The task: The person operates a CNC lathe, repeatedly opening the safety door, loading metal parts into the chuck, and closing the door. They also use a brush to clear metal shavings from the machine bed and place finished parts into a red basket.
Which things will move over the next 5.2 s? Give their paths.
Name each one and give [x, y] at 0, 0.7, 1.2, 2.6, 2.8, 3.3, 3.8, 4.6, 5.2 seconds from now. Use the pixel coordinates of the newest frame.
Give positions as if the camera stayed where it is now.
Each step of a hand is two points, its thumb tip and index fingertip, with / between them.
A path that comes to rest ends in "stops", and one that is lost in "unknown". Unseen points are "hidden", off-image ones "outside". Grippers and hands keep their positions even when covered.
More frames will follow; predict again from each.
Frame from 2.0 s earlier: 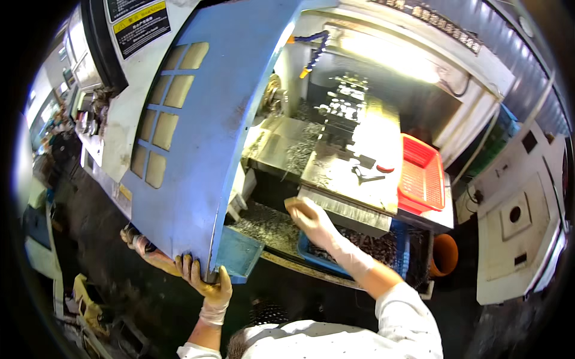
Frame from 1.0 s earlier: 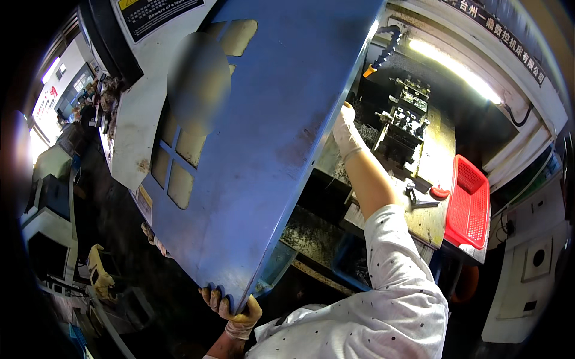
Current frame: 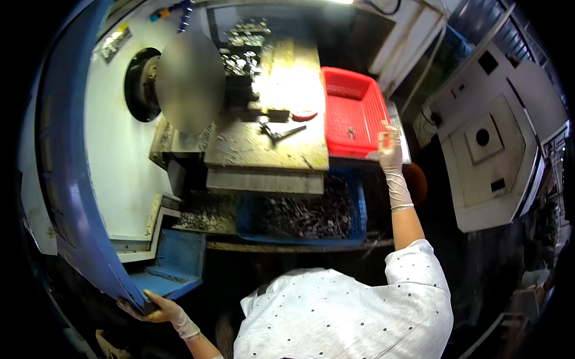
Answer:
blue sliding lathe door with rag-wrapped handle: [70, 171] [51, 174] [98, 175] [102, 165] [90, 172] [59, 195] [65, 209] [94, 180] [111, 175]
air blow gun with grey hose: hidden [394, 219] [190, 132] [164, 112] [224, 138] hidden hidden hidden hidden
slim metal blank: hidden hidden hidden hidden hidden hidden [320, 207] [176, 84] [174, 78]
left hand: [139, 292]/[121, 305] [130, 294]/[114, 308] [148, 280]/[129, 291] [151, 281]/[132, 292] [148, 285]/[129, 294] [133, 287]/[113, 301] [134, 291]/[113, 303] [152, 292]/[133, 307] [160, 298]/[143, 311]
right hand: [382, 134]/[387, 123] [384, 223]/[385, 221] [187, 130]/[181, 134] [157, 109]/[157, 115] [216, 126]/[216, 124] [353, 204]/[358, 196] [321, 207]/[318, 206] [177, 84]/[169, 90] [174, 83]/[171, 101]

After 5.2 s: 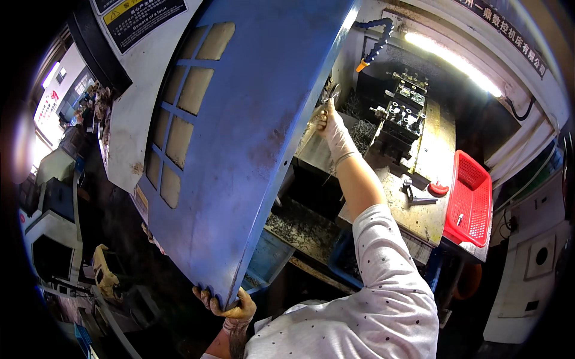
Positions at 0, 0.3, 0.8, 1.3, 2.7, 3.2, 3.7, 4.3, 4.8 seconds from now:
blue sliding lathe door with rag-wrapped handle: [238, 148] [241, 149] [264, 135] [264, 135] [264, 135] hidden hidden hidden hidden
left hand: [230, 289]/[209, 296] [234, 288]/[213, 294] [150, 256]/[117, 249] [100, 124]/[102, 100] outside unknown
right hand: [331, 97]/[322, 112] [321, 104]/[333, 95] [330, 106]/[336, 99] [341, 106]/[344, 100] [272, 326]/[273, 326] outside outside unknown

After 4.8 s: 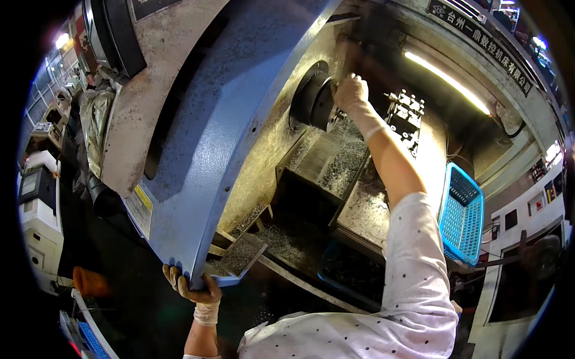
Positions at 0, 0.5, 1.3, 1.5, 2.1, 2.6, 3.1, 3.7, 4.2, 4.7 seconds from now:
blue sliding lathe door with two warning labels: [211, 144] [229, 133] [190, 131] [178, 140] [160, 170] [186, 161] [211, 139] [217, 138] [220, 144] [188, 173]
slim machined metal part: [352, 77] [407, 130] [461, 210] [459, 246] hidden hidden hidden hidden hidden hidden
slim dark metal blank: hidden hidden hidden hidden hidden [345, 268] [355, 120] [350, 106] hidden hidden
left hand: [201, 275]/[178, 275] [203, 283]/[181, 282] [190, 264]/[169, 267] [190, 254]/[163, 261] [186, 260]/[157, 263] [191, 261]/[169, 266] [199, 262]/[179, 265] [198, 274]/[178, 280] [213, 266]/[190, 267] [136, 168]/[79, 136]
right hand: [332, 88]/[346, 84] [335, 95]/[338, 86] [456, 211]/[460, 206] [460, 260]/[460, 259] [355, 262]/[354, 255] [352, 262]/[349, 260] [359, 117]/[354, 118] [346, 114]/[343, 116] [350, 93]/[352, 94] [352, 86]/[363, 89]

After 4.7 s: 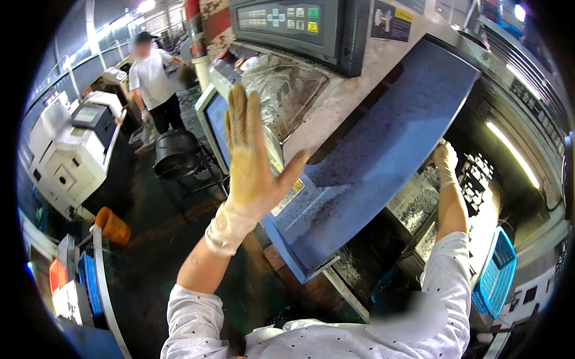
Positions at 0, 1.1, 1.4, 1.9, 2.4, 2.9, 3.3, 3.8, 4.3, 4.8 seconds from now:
blue sliding lathe door with two warning labels: [368, 171] [394, 287] [451, 282] hidden hidden hidden hidden hidden hidden hidden
left hand: [298, 149]/[256, 93] [393, 313]/[417, 307] [427, 308]/[440, 308] unknown
right hand: [437, 139]/[443, 143] [373, 358]/[377, 352] outside unknown

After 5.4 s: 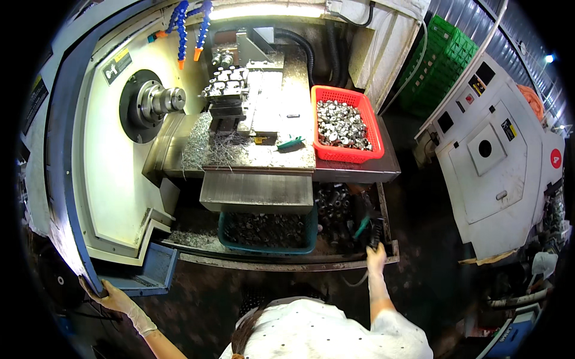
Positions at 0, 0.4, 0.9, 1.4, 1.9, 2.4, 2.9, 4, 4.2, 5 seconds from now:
blue sliding lathe door with chipped edge: [61, 162] [67, 185] [67, 187] [61, 175] [63, 171] [58, 177] [66, 183] [70, 218] [69, 223] [75, 184]
air blow gun with green trigger: [373, 231] [272, 175] [186, 120] [181, 122] [184, 121] [180, 117] [361, 225] hidden hidden hidden
round metal blank: hidden hidden hidden hidden hidden hidden hidden hidden [265, 232] [181, 92]
left hand: [96, 280]/[79, 279] [106, 281]/[85, 277] [111, 280]/[90, 276] [105, 277]/[87, 278] [104, 280]/[84, 278] [105, 283]/[85, 281] [104, 280]/[86, 279] [101, 282]/[81, 283] [104, 285]/[84, 287] [113, 288]/[94, 287]
right hand: [368, 245]/[372, 240] [286, 168]/[259, 169] [189, 114]/[181, 125] [184, 116]/[174, 127] [185, 115]/[174, 127] [181, 110]/[175, 125] [352, 217]/[355, 209] [280, 232]/[283, 224] [272, 226]/[273, 225] [192, 92]/[204, 87]

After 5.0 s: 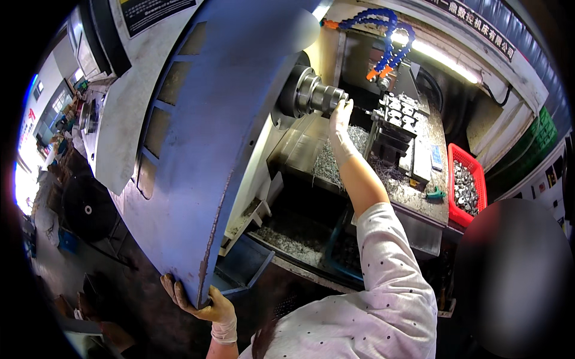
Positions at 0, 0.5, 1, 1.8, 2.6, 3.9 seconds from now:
blue sliding lathe door with chipped edge: [216, 153] [181, 164] [181, 164] [181, 164] [181, 164] hidden
left hand: [197, 285]/[174, 282] [137, 260]/[115, 244] [88, 122]/[95, 100] [121, 261]/[108, 243] unknown
right hand: [341, 98]/[350, 98] [343, 98]/[352, 104] [340, 97]/[349, 102] [270, 275]/[266, 264] outside unknown

